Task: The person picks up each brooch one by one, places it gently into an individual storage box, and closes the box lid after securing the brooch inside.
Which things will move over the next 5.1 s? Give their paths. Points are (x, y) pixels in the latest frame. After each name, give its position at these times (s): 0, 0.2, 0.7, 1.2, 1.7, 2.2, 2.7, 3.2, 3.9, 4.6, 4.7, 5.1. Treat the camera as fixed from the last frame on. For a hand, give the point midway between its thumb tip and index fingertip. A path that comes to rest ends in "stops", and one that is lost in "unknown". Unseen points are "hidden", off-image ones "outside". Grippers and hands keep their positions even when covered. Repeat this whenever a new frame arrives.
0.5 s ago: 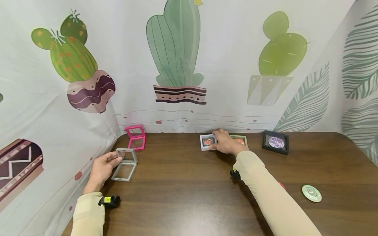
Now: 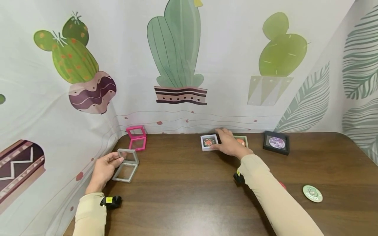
grey hinged display box: (126, 165) (127, 165) (135, 163) (141, 162) (146, 161) (151, 159) (157, 158) (167, 155) (170, 153) stops
left hand: (120, 156) (121, 156) (128, 155) (132, 155) (137, 155) (141, 154) (147, 153) (155, 152) (157, 152) (162, 157) (163, 158) (166, 159)
right hand: (209, 137) (211, 137) (219, 139) (230, 145) (240, 149) (247, 157) (254, 166) (261, 176) (269, 185) (273, 188) stops

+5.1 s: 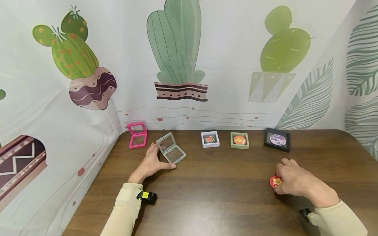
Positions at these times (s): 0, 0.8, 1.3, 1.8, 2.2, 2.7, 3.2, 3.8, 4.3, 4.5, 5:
grey hinged display box: (171, 149) (172, 149) (172, 149) (175, 150) (177, 151) (181, 152) (185, 152) stops
round red brooch with yellow star: (276, 182) (270, 175) (260, 166) (251, 161) (243, 157) (234, 155) (225, 153) (217, 152) (211, 152) (209, 151) (202, 151)
right hand: (274, 183) (266, 177) (255, 167) (246, 162) (239, 159) (230, 156) (222, 154) (213, 154) (208, 153) (205, 152) (199, 152)

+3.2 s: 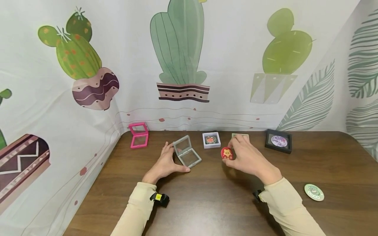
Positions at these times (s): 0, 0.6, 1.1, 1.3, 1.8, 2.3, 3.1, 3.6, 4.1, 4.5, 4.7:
round red brooch with yellow star: (227, 153) (218, 153) (213, 152) (211, 152) (204, 151) (199, 152) (196, 153) (194, 155) (192, 157) stops
right hand: (223, 155) (215, 154) (209, 153) (207, 153) (200, 152) (194, 153) (190, 155) (189, 156) (187, 157) stops

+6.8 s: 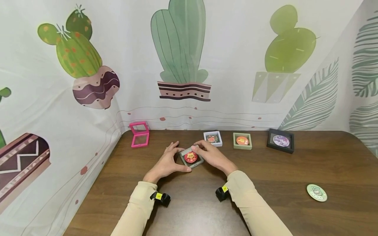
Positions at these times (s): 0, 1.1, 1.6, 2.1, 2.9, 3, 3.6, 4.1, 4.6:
right hand: (189, 146) (190, 152) (189, 154) stops

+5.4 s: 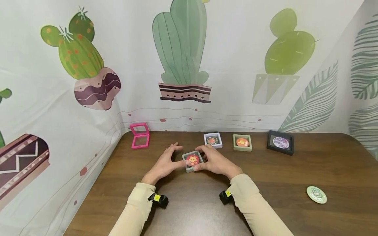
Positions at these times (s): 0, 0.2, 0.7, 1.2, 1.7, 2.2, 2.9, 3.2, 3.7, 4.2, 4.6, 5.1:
grey hinged display box: (193, 161) (194, 162) (198, 163) (203, 163) (209, 163) (217, 162) (227, 163) (235, 162) (243, 162) (254, 161) (262, 161) (268, 161)
round red brooch with yellow star: (193, 161) (193, 161) (198, 162) (203, 163) (209, 162) (217, 162) (227, 162) (235, 162) (243, 162) (254, 161) (262, 161) (268, 160)
pink hinged display box: (140, 136) (140, 136) (140, 136) (140, 136) (140, 136) (140, 136) (140, 136) (140, 136) (140, 136) (140, 136) (143, 138) (148, 142)
left hand: (182, 154) (178, 150) (161, 136) (142, 129) (132, 127) (127, 128) (128, 129) (129, 128) (130, 129) (132, 131) (135, 133) (139, 137)
right hand: (190, 159) (192, 159) (196, 161) (201, 161) (206, 161) (215, 160) (226, 161) (233, 161) (241, 161) (251, 161) (259, 160) (265, 160)

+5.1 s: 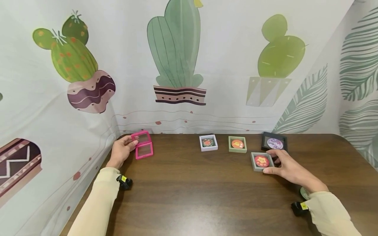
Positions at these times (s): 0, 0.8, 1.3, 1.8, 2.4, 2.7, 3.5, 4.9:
grey hinged display box: (262, 162) (269, 161) (274, 162) stops
round red brooch with yellow star: (262, 161) (269, 161) (274, 161) stops
pink hinged display box: (143, 144) (151, 150) (158, 155) (164, 158) (172, 160) stops
left hand: (134, 140) (142, 145) (149, 149) (154, 153) (160, 156) (162, 155) (164, 168) (164, 168)
right hand: (260, 161) (268, 160) (272, 162) (274, 162) (275, 162) (275, 161) (283, 165) (306, 197)

